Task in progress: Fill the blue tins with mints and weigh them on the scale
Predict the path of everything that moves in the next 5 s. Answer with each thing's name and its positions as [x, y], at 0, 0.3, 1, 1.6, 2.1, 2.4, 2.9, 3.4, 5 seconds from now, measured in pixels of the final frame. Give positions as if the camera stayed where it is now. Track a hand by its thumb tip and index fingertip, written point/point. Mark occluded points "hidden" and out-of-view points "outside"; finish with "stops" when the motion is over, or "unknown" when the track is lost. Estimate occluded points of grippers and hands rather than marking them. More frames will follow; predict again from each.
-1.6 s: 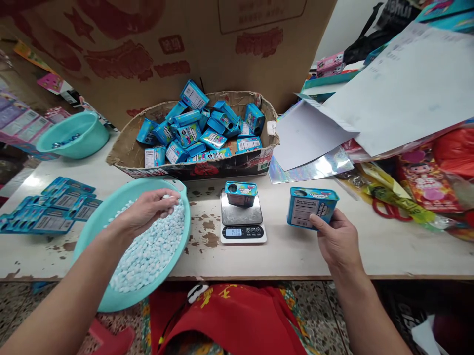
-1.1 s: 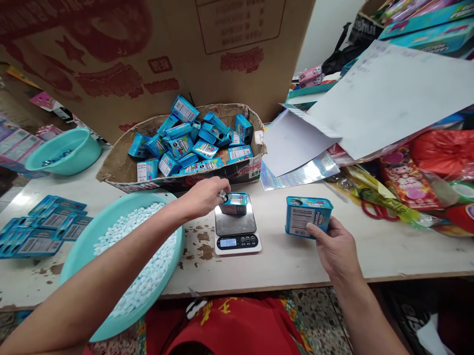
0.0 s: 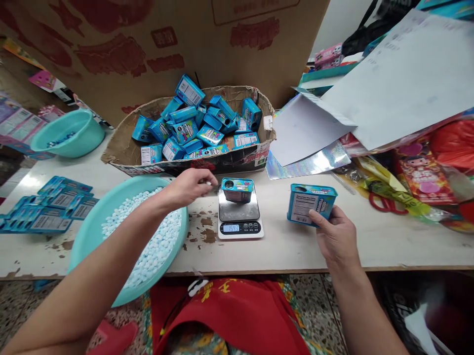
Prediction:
blue mint tin: [238, 190] [238, 190] [231, 192] outside hidden hidden hidden hidden hidden
blue mint tin: [312, 205] [314, 206] [286, 200] [238, 192] [238, 192] [238, 192] [238, 192] [240, 191] [49, 237]
left hand: [214, 188]/[216, 188] [227, 180]/[233, 184] [219, 192]/[216, 191] [16, 188]/[19, 190] [57, 214]/[54, 223] [93, 215]/[99, 220] [158, 212]/[153, 215] [226, 185]/[233, 183] unknown
right hand: [310, 210]/[317, 203] [314, 210]/[320, 203] [283, 205]/[292, 196] [248, 208]/[260, 189] [282, 204]/[289, 197] [282, 203]/[287, 198] [290, 208]/[294, 204] [289, 206]/[291, 202] [227, 129]/[231, 117]

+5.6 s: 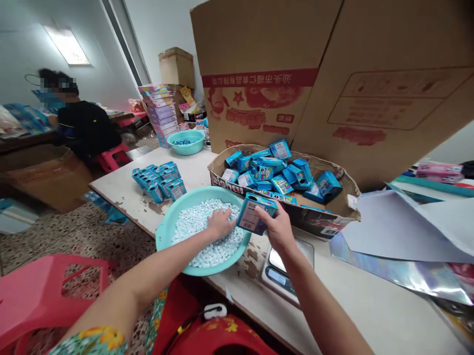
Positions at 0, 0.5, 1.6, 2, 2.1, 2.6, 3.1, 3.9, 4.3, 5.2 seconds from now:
blue mint tin: [256, 214] [227, 215] [216, 221] [216, 221] [223, 220] [230, 215] [213, 220] [213, 217] [216, 216] [261, 229]
left hand: [236, 219]/[230, 214] [208, 202]/[208, 207] [206, 189]/[204, 194] [204, 191]/[204, 197] [204, 199]/[204, 202] [220, 231]/[216, 229] [198, 187]/[196, 193] [202, 185]/[199, 193] [205, 184]/[203, 193] [220, 223]/[218, 217]
right hand: [257, 207]/[260, 201] [218, 218]/[224, 209] [206, 224]/[212, 214] [209, 224]/[215, 214] [214, 222]/[220, 212] [224, 216]/[230, 206] [205, 223]/[210, 212] [205, 220]/[210, 208] [207, 220]/[211, 208] [258, 227]/[265, 215]

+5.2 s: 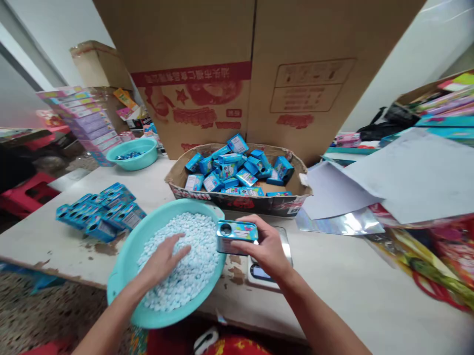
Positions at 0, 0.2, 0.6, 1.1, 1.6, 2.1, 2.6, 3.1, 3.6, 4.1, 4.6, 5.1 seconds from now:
blue mint tin: [237, 237] [268, 231] stops
blue mint tin: hidden hidden hidden [265, 153] [218, 193] [181, 241] [183, 242] [179, 239] [192, 233] [195, 232] [180, 244] [182, 243]
left hand: [191, 246]/[189, 238] [203, 276]/[208, 255] [194, 246]/[200, 238] [187, 234]/[185, 234] [166, 227]/[169, 229] [149, 207]/[149, 213] [157, 208]/[157, 217] [161, 209]/[164, 217] [186, 252]/[179, 253] [180, 247]/[177, 246] [152, 214]/[153, 222] [158, 213]/[158, 221]
right hand: [231, 242]/[236, 224] [266, 236]/[271, 226] [259, 162]/[262, 153] [279, 146]/[273, 146] [225, 202]/[227, 183] [170, 248]/[179, 231] [173, 247]/[182, 232] [168, 252]/[176, 233] [189, 233]/[197, 219] [191, 234]/[198, 221] [171, 255]/[179, 237] [173, 250]/[182, 234]

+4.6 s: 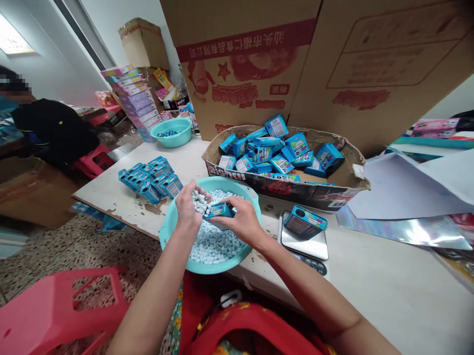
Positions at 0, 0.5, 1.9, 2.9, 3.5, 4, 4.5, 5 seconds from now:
blue mint tin: [218, 212] [221, 211] [396, 251] [407, 282] [401, 275] [398, 277] [397, 277] [406, 280]
left hand: [198, 181]/[197, 189] [203, 181]/[202, 188] [219, 208]/[216, 207] [318, 199]/[313, 201] [232, 219]/[226, 217] [243, 207]/[237, 209] [318, 215]/[307, 209] [269, 187]/[260, 190]
right hand: [211, 219]/[218, 206] [213, 216]/[220, 204] [399, 251]/[419, 243] [419, 278]/[430, 274] [408, 271]/[424, 268] [405, 272]/[420, 269] [408, 275]/[419, 272] [418, 277]/[428, 274]

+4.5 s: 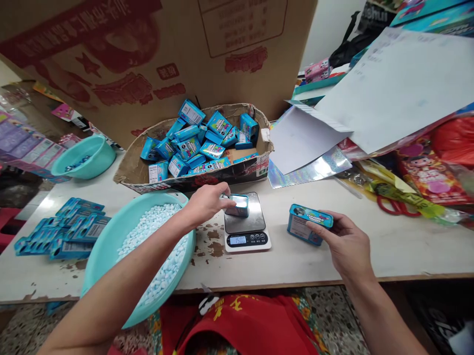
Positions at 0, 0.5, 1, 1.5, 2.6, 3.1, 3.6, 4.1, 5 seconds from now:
blue mint tin: [236, 205] [236, 205] [236, 205] [235, 205] [60, 256] hidden hidden hidden hidden
blue mint tin: [310, 224] [314, 224] [310, 220] [315, 225] [243, 208] [243, 208] [157, 231] [149, 240] [154, 239]
left hand: [235, 202]/[228, 199] [179, 196]/[175, 201] [200, 207]/[198, 199] [230, 204]/[229, 188] [91, 247]/[89, 246] [180, 255]/[180, 254] [93, 235]/[100, 244] [80, 224]/[99, 232] [86, 218]/[99, 230]
right hand: [310, 222]/[320, 212] [315, 222]/[324, 212] [308, 219]/[320, 209] [313, 223]/[325, 213] [299, 203]/[291, 195] [268, 206]/[270, 194] [150, 246]/[155, 228] [140, 255]/[143, 242] [144, 256]/[147, 241]

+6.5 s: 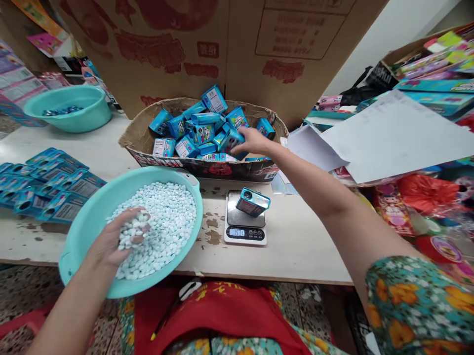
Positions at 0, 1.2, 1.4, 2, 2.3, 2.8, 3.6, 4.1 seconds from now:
blue mint tin: [234, 143] [131, 227] [145, 210] [141, 222] [145, 220] [152, 213] [159, 200] [146, 221]
right hand: [233, 153]/[235, 140] [128, 218]/[137, 205] [124, 232]/[148, 202] [133, 234]/[142, 216] [141, 229]/[149, 215] [148, 225]/[152, 211] [160, 204]/[163, 193] [146, 229]/[151, 216]

